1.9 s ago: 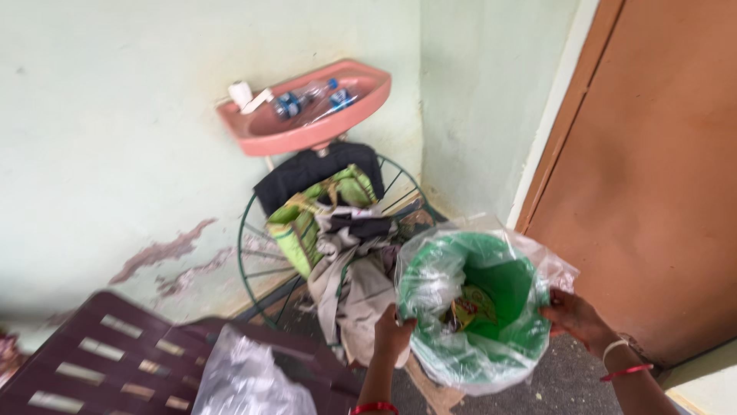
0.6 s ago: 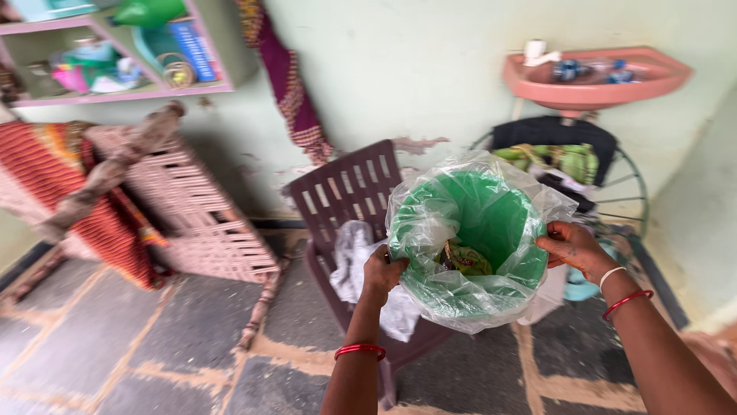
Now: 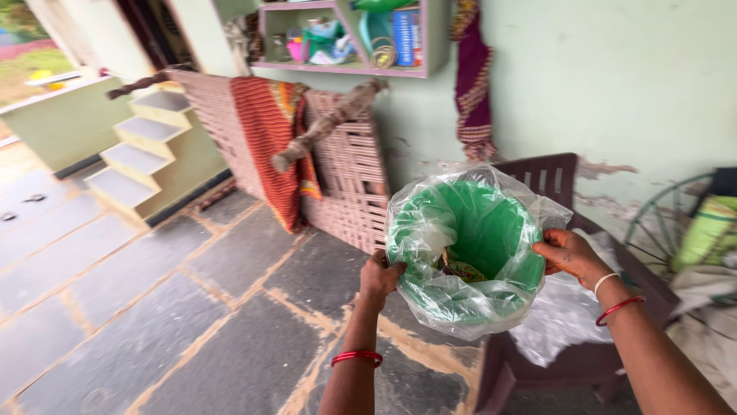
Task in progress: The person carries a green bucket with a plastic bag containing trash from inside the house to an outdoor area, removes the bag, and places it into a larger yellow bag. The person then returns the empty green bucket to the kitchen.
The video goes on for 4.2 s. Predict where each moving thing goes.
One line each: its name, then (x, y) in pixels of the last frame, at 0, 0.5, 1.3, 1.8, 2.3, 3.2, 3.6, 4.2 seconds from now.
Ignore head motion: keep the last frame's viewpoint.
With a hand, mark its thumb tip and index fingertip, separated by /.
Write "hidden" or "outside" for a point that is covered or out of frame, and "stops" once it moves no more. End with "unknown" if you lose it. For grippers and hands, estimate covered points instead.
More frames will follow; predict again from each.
green plastic bucket: (465, 249) (356, 249) (261, 228) (198, 231) (141, 225) (95, 188) (81, 185) (48, 177)
clear plastic bag with trash: (465, 251) (356, 249) (260, 228) (198, 229) (140, 223) (94, 186) (81, 183) (49, 176)
left hand: (405, 265)/(397, 260) (298, 275)/(291, 271) (207, 258)/(202, 261) (141, 262)/(137, 266) (79, 254)/(77, 258) (42, 209)/(41, 215) (30, 203)/(31, 208) (2, 194)/(3, 199)
right hand: (534, 245)/(532, 247) (413, 230)/(415, 232) (304, 196)/(306, 199) (239, 194)/(242, 198) (183, 192)/(190, 198) (132, 159)/(139, 165) (115, 158)/(123, 163) (81, 155)/(90, 160)

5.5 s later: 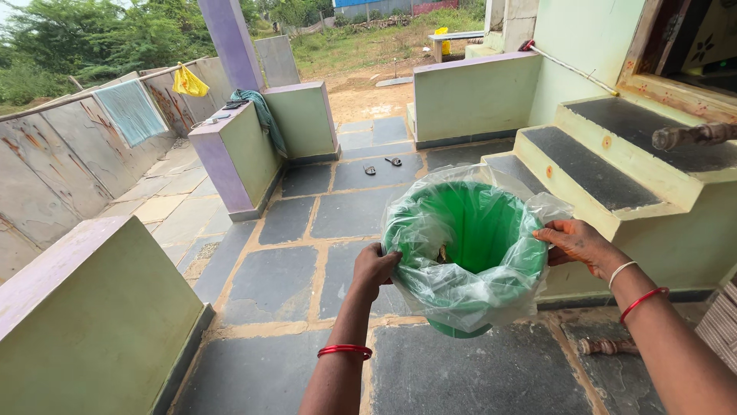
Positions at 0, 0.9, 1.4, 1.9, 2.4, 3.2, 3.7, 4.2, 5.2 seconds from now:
green plastic bucket: (464, 254) (407, 175) (400, 141) (383, 127) (375, 115) (385, 93) (382, 88) (377, 80) (389, 65)
clear plastic bag with trash: (465, 248) (408, 171) (400, 139) (384, 123) (375, 113) (385, 92) (383, 86) (377, 78) (390, 64)
left hand: (399, 253)/(395, 254) (365, 174)/(362, 178) (364, 141)/(362, 145) (353, 125)/(352, 129) (348, 114)/(345, 118) (362, 93)/(361, 97) (362, 87)/(360, 90) (358, 79)/(357, 81) (373, 64)/(372, 67)
right hand: (536, 233)/(534, 237) (450, 158)/(453, 166) (435, 127)/(438, 133) (413, 113)/(417, 118) (402, 107)/(406, 111) (408, 86)/(411, 90) (402, 80)/(406, 84) (395, 73)/(398, 77) (406, 60)/(409, 63)

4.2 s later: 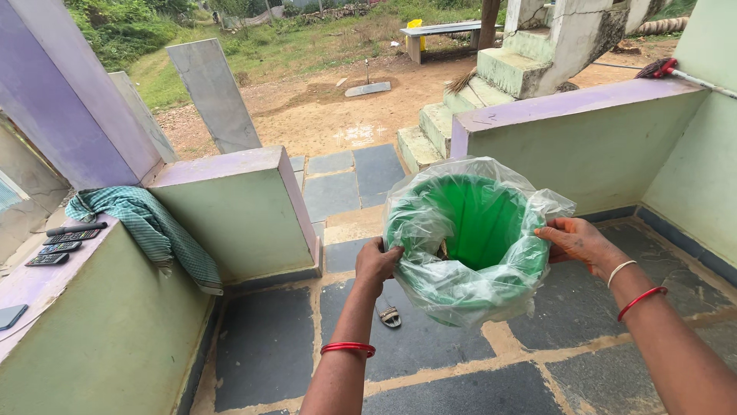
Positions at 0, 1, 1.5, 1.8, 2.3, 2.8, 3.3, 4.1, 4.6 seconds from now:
green plastic bucket: (468, 248) (448, 140) (448, 110) (448, 97) (458, 84) (476, 70) (482, 66) (477, 67) (478, 73)
clear plastic bag with trash: (469, 243) (452, 146) (455, 116) (456, 104) (466, 91) (484, 76) (489, 76) stops
left hand: (403, 247)/(395, 246) (408, 146)/(404, 149) (416, 113)/(413, 117) (420, 101)/(416, 105) (433, 87)/(430, 91) (452, 71)/(449, 77) (458, 73)/(456, 77) (458, 73)/(457, 75) (466, 70)/(464, 76)
right hand: (537, 231)/(536, 231) (498, 136)/(499, 141) (496, 109)/(498, 114) (494, 99)/(496, 104) (503, 85)/(504, 91) (520, 71)/(521, 77) stops

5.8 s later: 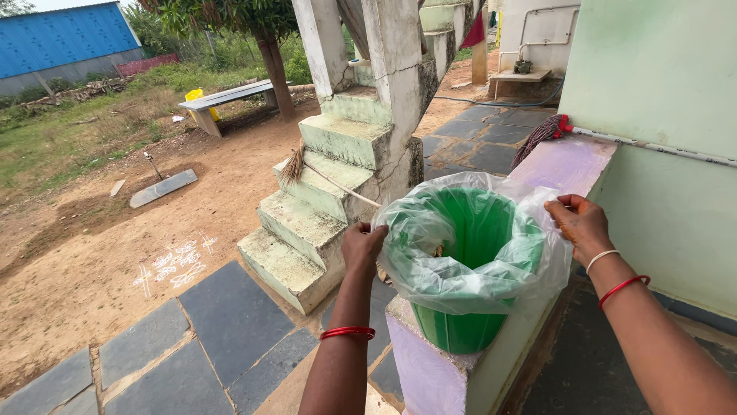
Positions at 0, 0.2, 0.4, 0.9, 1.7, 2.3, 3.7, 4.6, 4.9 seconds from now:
clear plastic bag with trash: (470, 244) (475, 242) (480, 243) (474, 246) (474, 252) (467, 246) (458, 234) (464, 198) (467, 182)
left hand: (386, 228)/(377, 232) (407, 202)/(398, 206) (465, 200)/(440, 186) (472, 205)/(466, 183) (456, 207)/(451, 191) (519, 279)/(495, 226) (464, 243)/(408, 174) (479, 142)/(467, 124) (494, 109)/(475, 87)
right hand: (546, 205)/(551, 206) (531, 190)/(533, 192) (504, 183)/(506, 184) (508, 174)/(507, 166) (482, 203)/(460, 193) (469, 197)/(467, 190) (464, 212)/(454, 192) (469, 223)/(486, 158) (457, 196)/(460, 145)

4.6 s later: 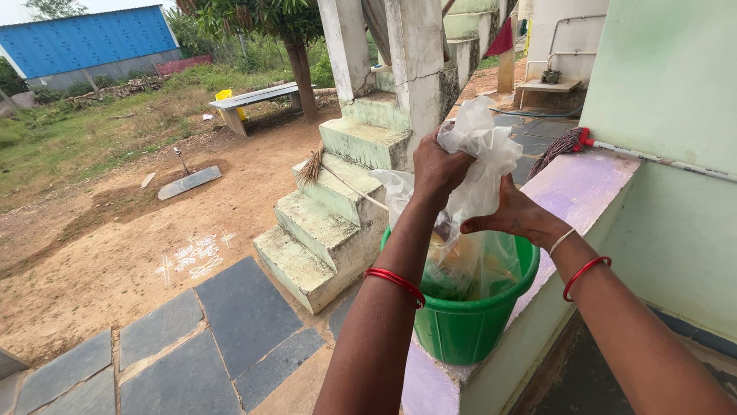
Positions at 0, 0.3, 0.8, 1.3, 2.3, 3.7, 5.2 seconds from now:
clear plastic bag with trash: (461, 207) (463, 192) (439, 172) (327, 143) (213, 209) (218, 198) (214, 201)
left hand: (477, 153)/(467, 135) (490, 121)/(473, 99) (407, 105)/(389, 82) (294, 178)/(272, 150) (232, 243)/(170, 226) (217, 216)/(192, 209) (206, 211)/(196, 206)
right hand: (464, 232)/(488, 168) (451, 205)/(459, 155) (422, 141)/(431, 132) (294, 72)/(308, 65) (191, 184)/(209, 175) (199, 173)/(206, 179) (217, 171)/(228, 182)

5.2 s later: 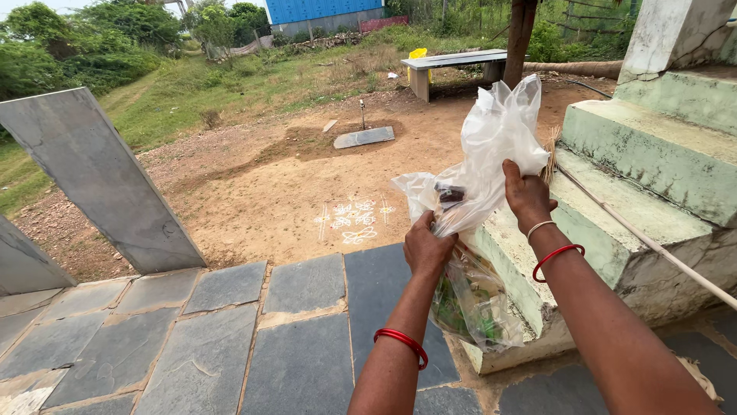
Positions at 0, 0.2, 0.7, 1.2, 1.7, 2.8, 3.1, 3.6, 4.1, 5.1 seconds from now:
clear plastic bag with trash: (472, 219) (472, 222) (457, 223) (450, 203) (429, 191) (405, 159) (408, 156) (404, 149) (393, 138) (389, 115)
left hand: (455, 237)/(437, 217) (458, 232)/(443, 214) (453, 214)/(439, 203) (452, 195)/(440, 182) (434, 194)/(417, 172) (409, 170)/(389, 143) (411, 164)/(392, 138) (403, 155)/(394, 127) (392, 142)/(385, 119) (387, 118)/(383, 99)
right hand: (503, 161)/(506, 185) (509, 179)/(548, 154) (466, 188)/(473, 192) (447, 192)/(460, 181) (428, 177)/(433, 167) (404, 156)/(408, 149) (408, 154)/(407, 148) (403, 145)/(399, 139) (391, 134)/(388, 129) (390, 111)/(385, 109)

